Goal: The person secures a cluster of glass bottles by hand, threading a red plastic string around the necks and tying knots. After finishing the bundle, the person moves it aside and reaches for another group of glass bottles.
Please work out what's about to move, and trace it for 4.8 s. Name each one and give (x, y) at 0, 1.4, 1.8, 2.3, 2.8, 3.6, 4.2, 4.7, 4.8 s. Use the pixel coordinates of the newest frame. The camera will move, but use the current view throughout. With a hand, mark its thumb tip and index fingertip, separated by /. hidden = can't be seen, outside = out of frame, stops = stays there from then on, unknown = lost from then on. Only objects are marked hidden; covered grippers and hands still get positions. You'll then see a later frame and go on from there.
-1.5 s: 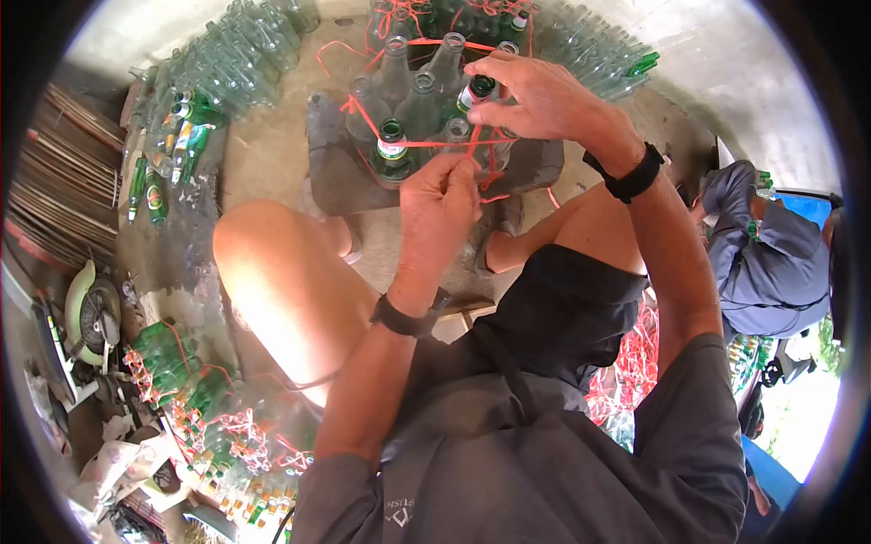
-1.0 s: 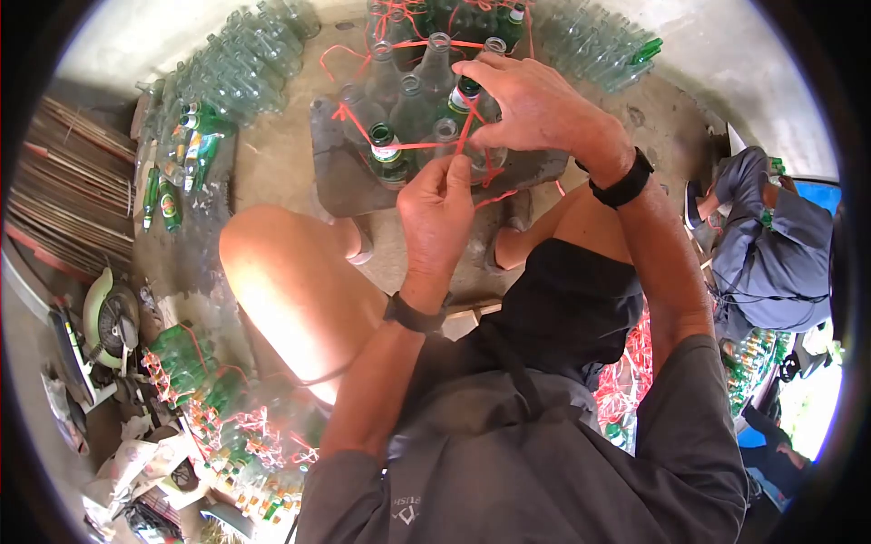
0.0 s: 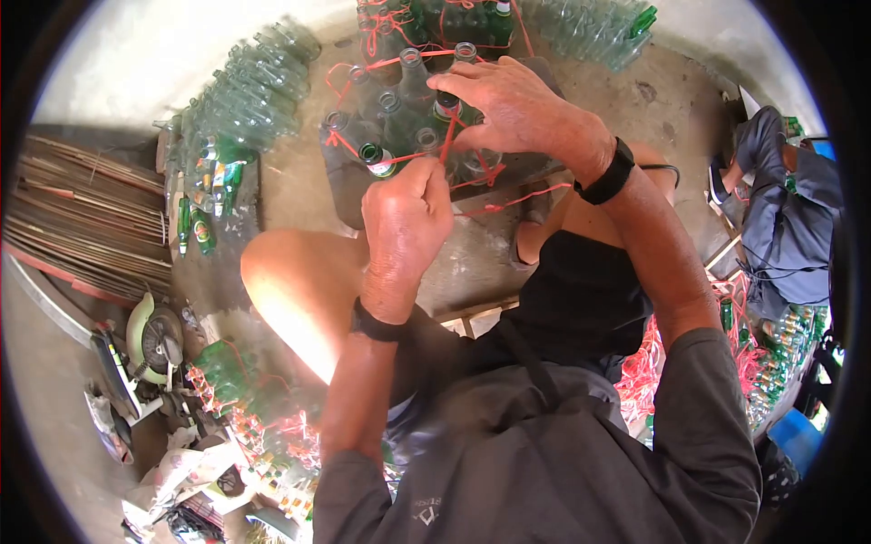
red plastic string: (445, 150) (435, 184) (435, 184) (438, 191) (442, 189) (405, 158) (405, 154) stops
left hand: (435, 169)/(438, 172) (400, 142)/(399, 144) (400, 142)/(400, 145) (404, 142)/(407, 130) (402, 144)/(403, 136) (406, 172)/(402, 164) (406, 154)/(408, 156) (401, 155)/(412, 169) (400, 156)/(412, 171)
right hand: (458, 136)/(436, 84) (445, 133)/(437, 87) (447, 128)/(437, 92) (451, 130)/(442, 102) (450, 129)/(440, 100) (453, 131)/(440, 95) (426, 118)/(402, 116) (417, 135)/(408, 147) (419, 136)/(407, 151)

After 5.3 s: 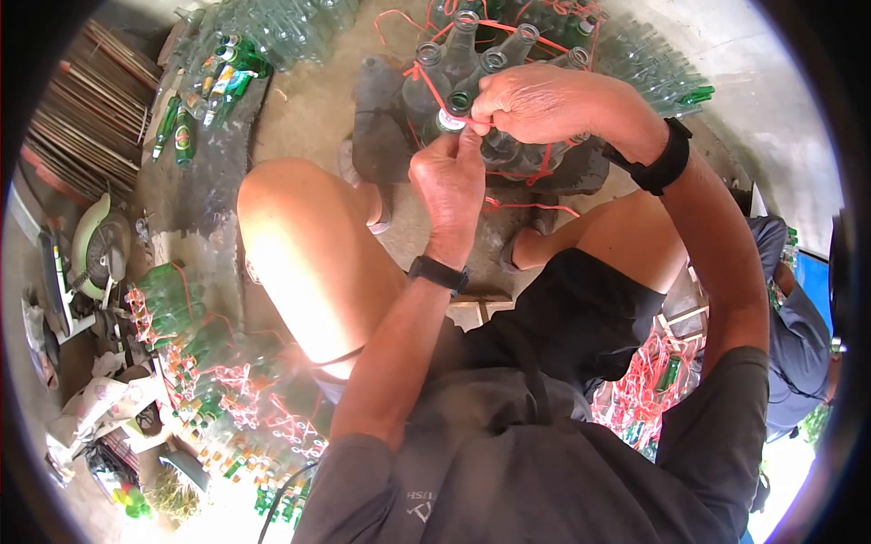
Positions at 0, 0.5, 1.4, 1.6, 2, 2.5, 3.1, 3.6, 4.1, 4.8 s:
red plastic string: (472, 122) (478, 118) (490, 112) (492, 110) (496, 111) (492, 115) (484, 121) (471, 125) (473, 127) (482, 121)
left hand: (472, 127)/(475, 148) (471, 128)/(472, 152) (480, 129)/(488, 141) (483, 127)/(493, 137) (489, 125)/(499, 129) (489, 132)/(494, 144) (469, 149)/(482, 164) (462, 153)/(466, 177) (461, 156)/(468, 158) (466, 129)/(463, 133)
right hand: (505, 124)/(497, 134) (514, 100)/(510, 95) (513, 54)/(524, 47) (500, 42)/(511, 41) (501, 41)/(508, 41) (493, 37)/(515, 41) (506, 59)/(504, 54) (503, 123)/(494, 57) (500, 122)/(494, 59) (500, 116)/(494, 59)

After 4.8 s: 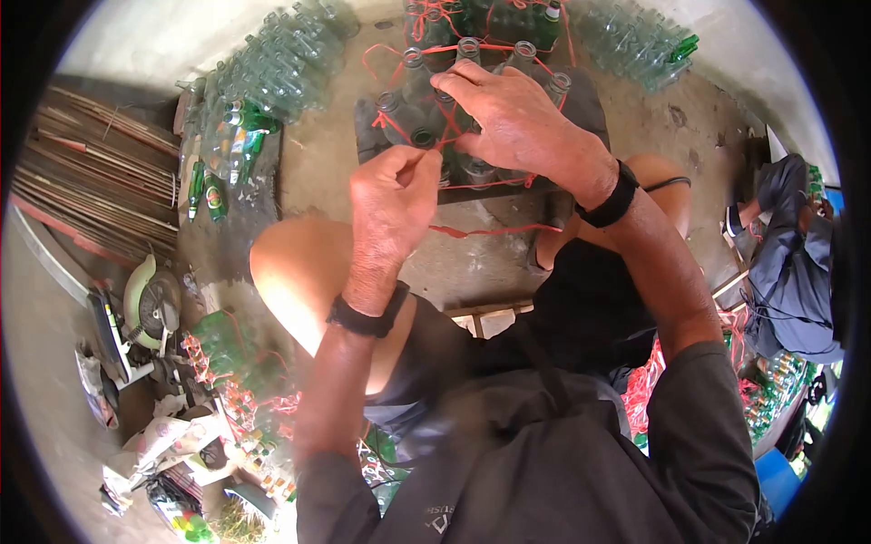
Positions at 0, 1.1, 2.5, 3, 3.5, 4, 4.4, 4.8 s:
red plastic string: (442, 144) (441, 132) (447, 161) (435, 157) (432, 158) (434, 152) (435, 153) (442, 151)
left hand: (428, 156)/(430, 160) (405, 128)/(401, 126) (432, 171)/(432, 166) (432, 164)/(431, 163) (439, 156)/(438, 173) (437, 159)/(441, 177) (444, 162)/(447, 181) (449, 161)/(450, 178)
right hand: (464, 133)/(440, 84) (467, 128)/(449, 92) (496, 107)/(445, 95) (473, 134)/(447, 134) (455, 148)/(446, 155) (461, 148)/(466, 145) (465, 140)/(458, 138) (475, 126)/(462, 125)

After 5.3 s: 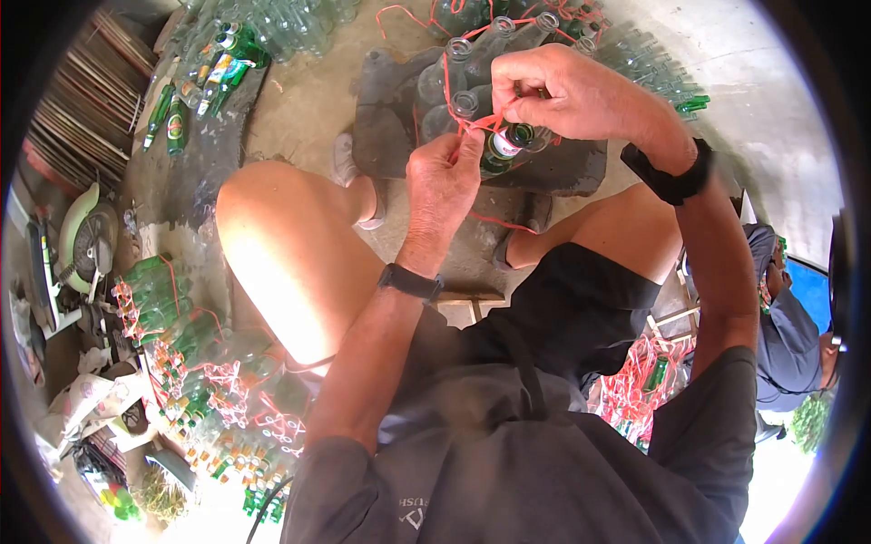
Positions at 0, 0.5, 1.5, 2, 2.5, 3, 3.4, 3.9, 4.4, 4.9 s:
cluster of clear and green glass bottles: (502, 98) (502, 98) (502, 98) (502, 98) (502, 98) (511, 97) (512, 92) (519, 90) stops
red plastic string: (483, 124) (493, 125) (489, 117) (489, 121) (478, 126) (471, 127) (481, 120) (481, 114) (461, 115) (463, 117)
left hand: (480, 133)/(470, 158) (485, 131)/(483, 147) (479, 128)/(478, 142) (476, 131)/(485, 132) (465, 146)/(471, 153) (450, 141)/(454, 142) (459, 128)/(461, 129) (468, 79)/(467, 80) (451, 84)/(442, 85) (450, 83)/(444, 84)
right hand: (516, 110)/(532, 103) (541, 82)/(558, 79) (515, 56)/(515, 56) (523, 61)/(508, 68) (526, 76)/(516, 62) (510, 134)/(528, 75) (509, 135)/(518, 116) (504, 143)/(511, 121) (504, 142)/(512, 121) (508, 147)/(525, 123)

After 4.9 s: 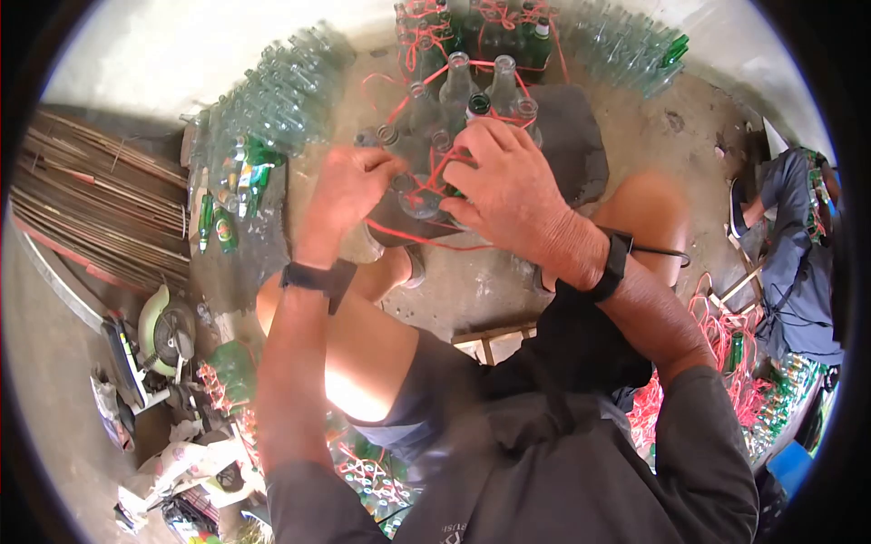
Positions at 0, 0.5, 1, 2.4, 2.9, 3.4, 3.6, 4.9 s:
red plastic string: (422, 186) (424, 187) (465, 181) (459, 191) (446, 190) (436, 187) (433, 188) (465, 180)
left hand: (397, 165)/(397, 164) (395, 170)/(398, 171) (449, 190)/(453, 188) (452, 196)/(457, 195) (448, 190)/(455, 201) (446, 185)/(455, 202) (446, 184)/(456, 203) (458, 185)/(467, 196)
right hand: (455, 205)/(459, 179) (463, 210)/(465, 191) (509, 168)/(497, 146) (518, 150)/(502, 132) (470, 186)/(466, 181) (465, 188)/(460, 191) (469, 190)/(469, 193) (483, 152)/(493, 140)

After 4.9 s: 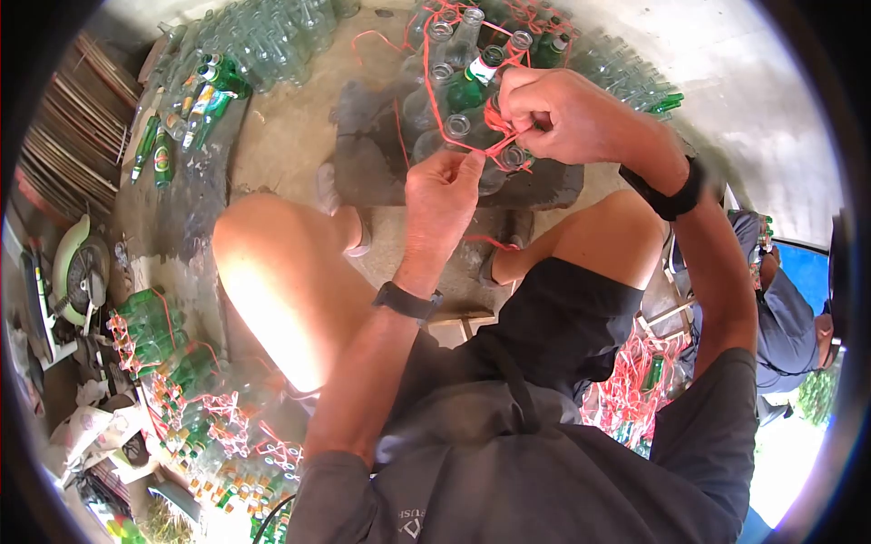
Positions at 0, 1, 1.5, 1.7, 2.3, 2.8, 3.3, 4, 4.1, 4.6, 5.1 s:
red plastic string: (493, 150) (494, 149) (494, 149) (494, 147) (494, 142) (491, 144) (489, 147) (477, 153) (476, 155) (467, 155) (483, 144)
left hand: (479, 153)/(479, 167) (482, 156)/(487, 161) (483, 156)/(487, 160) (483, 156)/(487, 159) (485, 158)/(488, 161) (484, 158)/(489, 164) (477, 160)/(483, 170) (466, 170)/(468, 171) (465, 170)/(467, 171) (452, 169)/(450, 171) (461, 118)/(464, 118)
right hand: (527, 129)/(546, 122) (520, 123)/(534, 114) (524, 119)/(538, 114) (526, 116)/(538, 107) (520, 90)/(523, 83) (511, 78)/(513, 78) (498, 83)/(491, 83) (507, 152)/(518, 130) (500, 170)/(510, 151) stops

